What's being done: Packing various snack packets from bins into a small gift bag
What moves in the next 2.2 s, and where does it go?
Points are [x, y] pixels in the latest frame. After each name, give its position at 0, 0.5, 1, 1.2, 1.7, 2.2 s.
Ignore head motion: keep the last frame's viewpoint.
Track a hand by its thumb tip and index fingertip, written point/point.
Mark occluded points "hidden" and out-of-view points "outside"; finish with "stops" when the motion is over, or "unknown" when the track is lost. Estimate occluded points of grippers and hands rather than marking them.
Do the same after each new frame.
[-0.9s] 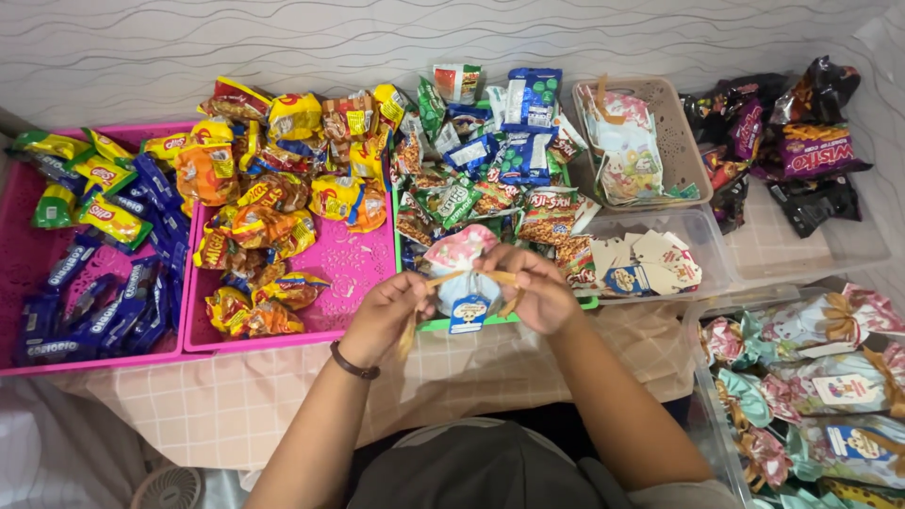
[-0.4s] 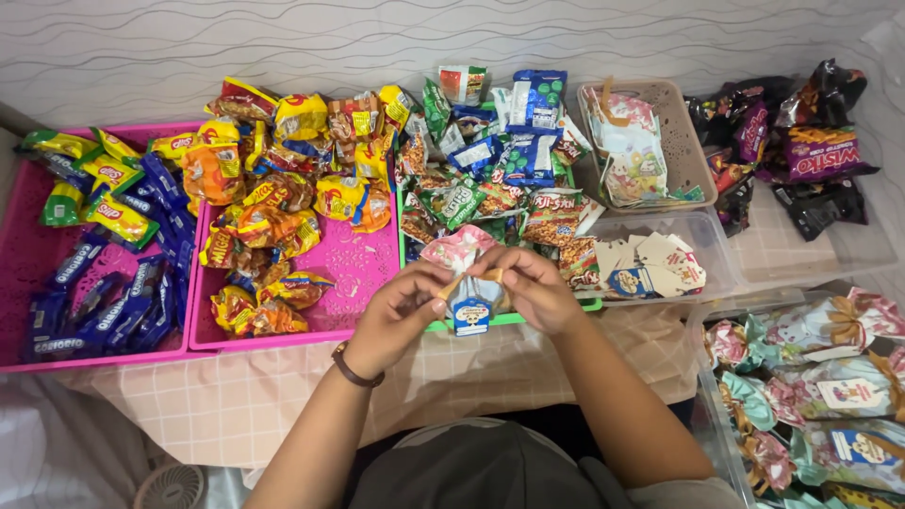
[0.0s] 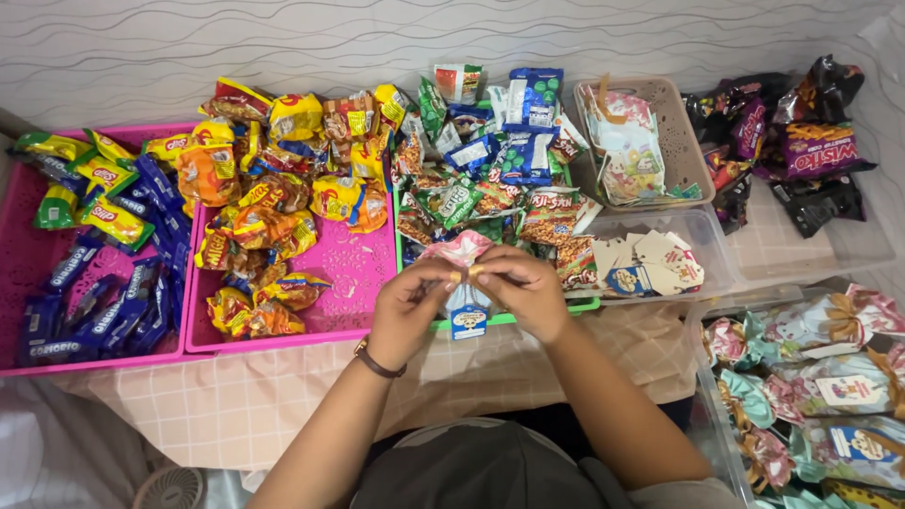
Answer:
left hand: [455, 284]/[456, 274] [464, 299]/[445, 280] [468, 293]/[465, 271] [462, 291]/[466, 263] [467, 308]/[457, 271] [460, 304]/[462, 281]
right hand: [476, 278]/[476, 268] [475, 277]/[469, 276] [477, 292]/[479, 290] [483, 299]/[479, 302] [484, 303]/[476, 302] [472, 314]/[468, 314]

